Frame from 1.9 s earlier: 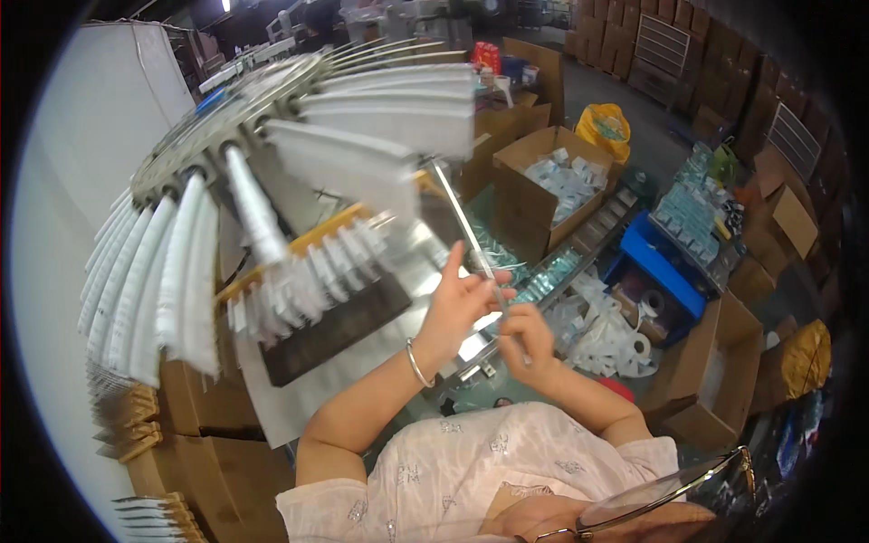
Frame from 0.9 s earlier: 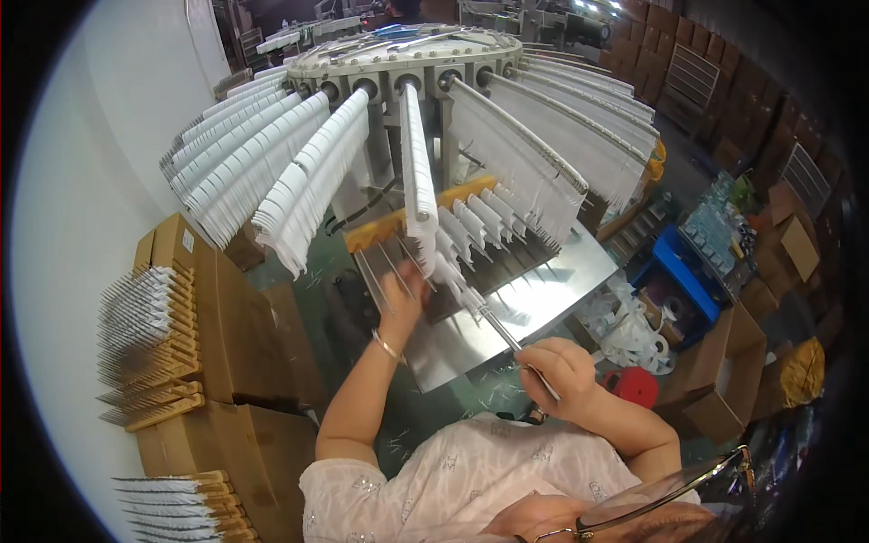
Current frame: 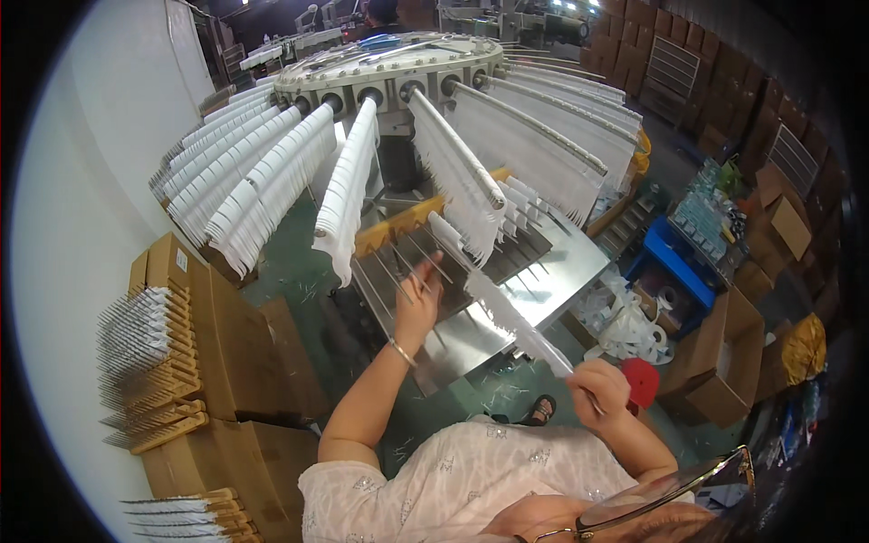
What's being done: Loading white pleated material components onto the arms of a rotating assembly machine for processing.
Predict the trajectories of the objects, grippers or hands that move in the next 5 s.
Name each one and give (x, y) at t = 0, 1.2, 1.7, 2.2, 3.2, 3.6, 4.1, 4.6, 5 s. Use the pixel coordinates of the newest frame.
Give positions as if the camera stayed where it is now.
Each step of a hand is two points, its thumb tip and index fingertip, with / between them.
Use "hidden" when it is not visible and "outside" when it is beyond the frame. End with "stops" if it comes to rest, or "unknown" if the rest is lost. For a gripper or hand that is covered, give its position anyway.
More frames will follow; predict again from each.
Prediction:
long metal rod: (523, 330) (544, 315) (540, 312) (546, 326) (647, 229) (655, 179) (658, 181) (649, 171) (641, 164)
row of white plastic picks: (513, 323) (549, 327) (544, 322) (548, 334) (655, 215) (658, 184) (657, 191) (648, 176) (638, 168)
left hand: (443, 280)/(445, 262) (466, 260)/(475, 252) (460, 259)/(461, 245) (447, 265)/(441, 252) (629, 269)/(633, 282) (646, 215)/(645, 213) (608, 162)/(608, 161) (600, 159)/(602, 155) (596, 155)/(597, 151)
right hand: (575, 381)/(573, 374) (628, 373)/(620, 370) (620, 368)/(608, 365) (630, 376)/(619, 373) (621, 307)/(628, 299) (688, 225)/(686, 221) (698, 198)/(694, 195) (690, 179)/(687, 176) (678, 168)/(675, 165)

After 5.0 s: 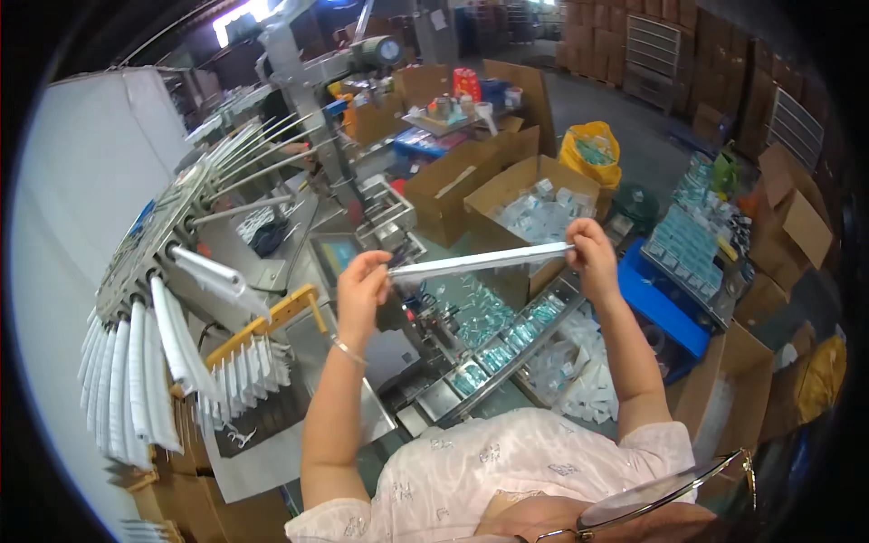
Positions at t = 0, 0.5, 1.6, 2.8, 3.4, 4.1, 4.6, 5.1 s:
long metal rod: (481, 259) (437, 233) (273, 205) (286, 207) (374, 189) (419, 322) (403, 342) (397, 346)
row of white plastic picks: (481, 263) (439, 255) (265, 227) (246, 230) stops
left hand: (386, 270)/(391, 260) (334, 243)/(338, 235) (295, 432)/(293, 424) (284, 452)/(272, 441) (341, 454)/(342, 442) (312, 390)/(298, 366) (323, 379)/(311, 355) (345, 380)/(337, 357)
right hand: (578, 237)/(571, 234) (554, 210)/(540, 215) (354, 173)/(342, 181) (383, 166)/(365, 194) (454, 159)/(432, 181) (530, 262)/(521, 289) (523, 274)/(514, 301) (520, 273)/(510, 300)

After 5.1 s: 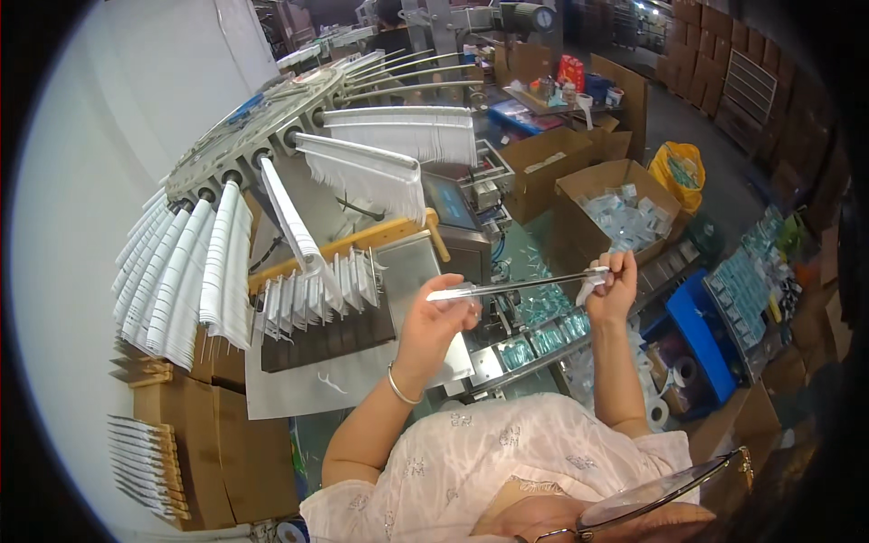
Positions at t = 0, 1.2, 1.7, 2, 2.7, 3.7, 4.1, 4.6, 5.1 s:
long metal rod: (516, 284) (481, 275) (463, 264) (472, 272) (492, 402) (379, 416) (392, 416) (389, 408) (343, 410)
row of white plastic picks: (401, 133) hidden (267, 227) stops
single white plastic pick: (330, 381) (330, 381) (330, 381) (330, 381) hidden (267, 392) hidden hidden hidden
single white plastic pick: hidden hidden hidden hidden (279, 335) (279, 335) (277, 339) (280, 373) hidden
left hand: (459, 304)/(457, 279) (428, 349)/(425, 321) (410, 342)/(403, 315) (414, 346)/(409, 319) (347, 399)/(344, 380) (279, 395)/(275, 394) (310, 376)/(302, 352) (281, 360)/(282, 363) (319, 407)/(324, 403)

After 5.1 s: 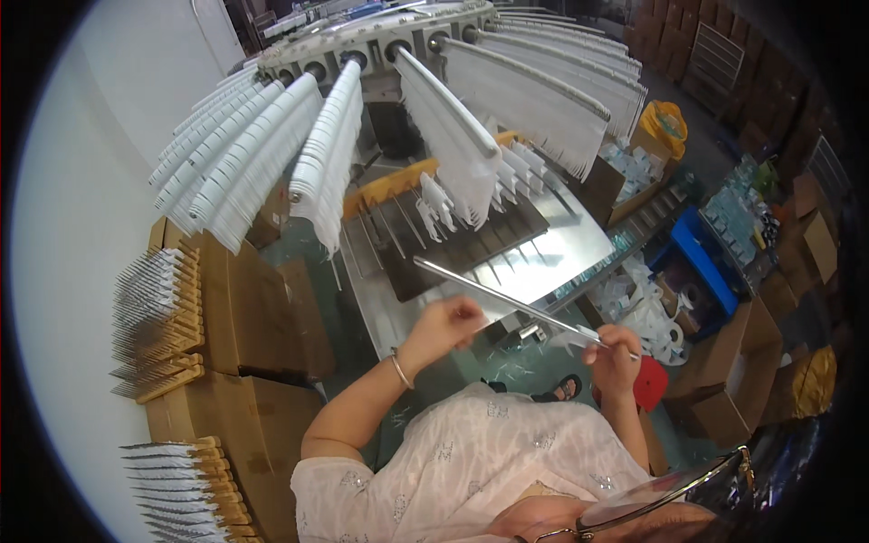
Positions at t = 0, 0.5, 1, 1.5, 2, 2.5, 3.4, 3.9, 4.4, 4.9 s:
long metal rod: (524, 308) (531, 339) (544, 247) (517, 314) (511, 311) (528, 303) (526, 295) (549, 295) (544, 277) (608, 301)
row of white plastic picks: (437, 206) (437, 206) (437, 206) (437, 206) (437, 206) (532, 315) (496, 246) (546, 292) (524, 261) (600, 306)
left hand: (482, 322)/(481, 319) (537, 342)/(533, 365) (540, 283)/(558, 284) (409, 209)/(419, 205) (420, 211)/(433, 211) (421, 221)/(436, 214) (422, 184)/(437, 194) (431, 197)/(447, 200) (452, 210)/(467, 213) (526, 282)/(515, 303)
right hand: (625, 340)/(606, 340) (620, 280)/(601, 283) (544, 359)/(545, 344) (571, 368)/(565, 360) (568, 372)/(557, 362) (579, 361)/(569, 352) (565, 342)/(555, 329) (592, 350)/(587, 343) (597, 339)/(588, 328) (687, 291)/(691, 285)

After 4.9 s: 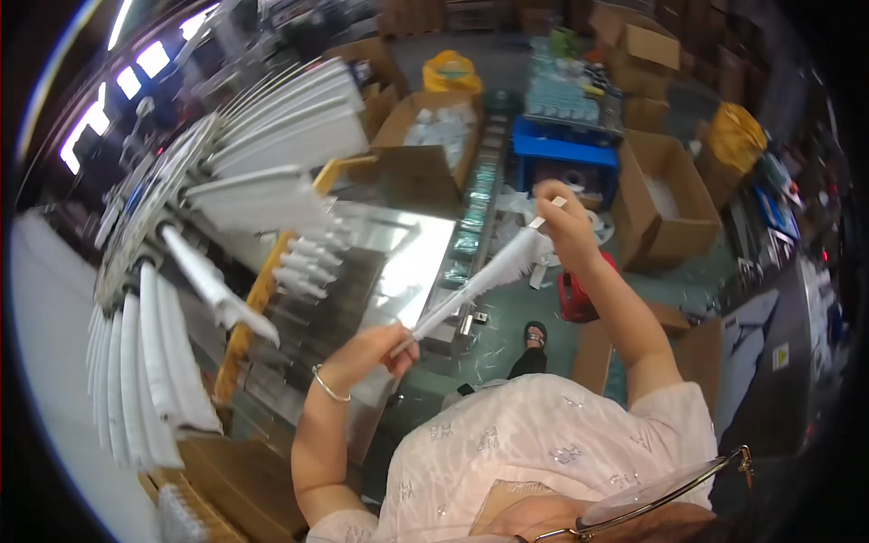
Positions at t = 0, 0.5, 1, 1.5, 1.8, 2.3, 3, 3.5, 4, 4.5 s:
long metal rod: (475, 281) (449, 154) (437, 103) (441, 96) (452, 99) (441, 100) (433, 99) (435, 105) (435, 102) (424, 102)
row of white plastic picks: (486, 278) (441, 148) (417, 128) (434, 132) (450, 133) (438, 133) (430, 133) (437, 132) (436, 131) (423, 130)
left hand: (400, 321)/(407, 342) (462, 198)/(475, 205) (469, 103)/(468, 97) (381, 101)/(378, 99) (398, 122)/(398, 119) (396, 106)/(390, 98) (388, 114)/(375, 105) (424, 101)/(420, 97) (383, 128)/(386, 127) (370, 129)/(373, 127)
right hand: (540, 212)/(540, 204) (477, 228)/(479, 216) (491, 111)/(489, 108) (495, 91)/(492, 89) (499, 76)/(495, 75) (478, 83)/(474, 82) (476, 79)/(472, 79) (464, 85)/(461, 84) (474, 74)/(470, 74) (462, 73)/(457, 75)

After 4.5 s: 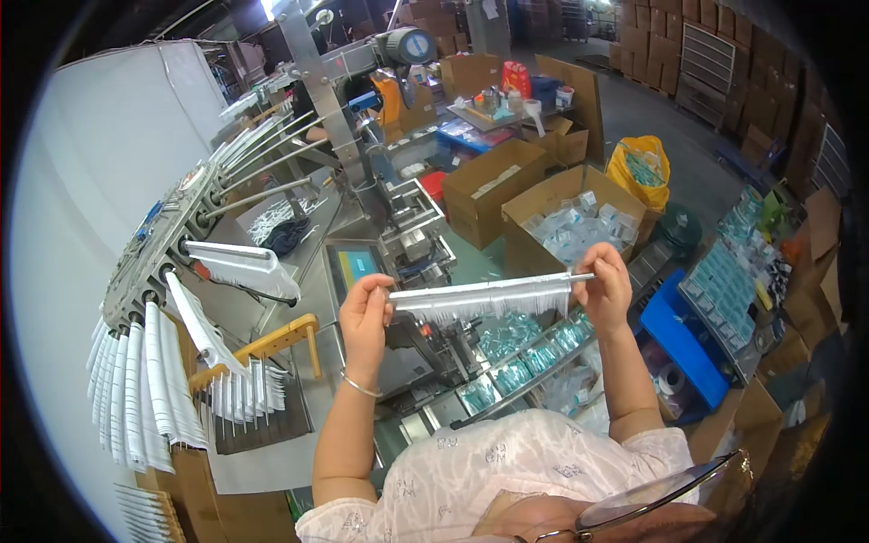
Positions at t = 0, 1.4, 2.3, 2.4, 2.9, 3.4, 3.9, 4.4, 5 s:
long metal rod: (489, 286) (425, 162) (325, 171) (327, 171) (315, 179) (413, 156) (416, 409) (321, 449) (248, 486)
row of white plastic picks: (485, 300) (414, 186) (268, 213) (260, 214) (257, 213) (262, 245) stops
left hand: (385, 286)/(394, 281) (319, 196)/(317, 166) (366, 419)/(369, 407) (353, 431)/(355, 421) (350, 437)/(353, 432) (350, 440)/(352, 433) (372, 442)/(372, 420) (331, 444)/(345, 427) (248, 362)/(262, 360)
right hand: (593, 256)/(582, 257) (554, 145)/(537, 151) (385, 139)/(375, 151) (385, 139)/(371, 156) (377, 142)/(366, 170) (492, 125)/(466, 145) (490, 361)/(471, 381) (333, 513)/(325, 510) outside

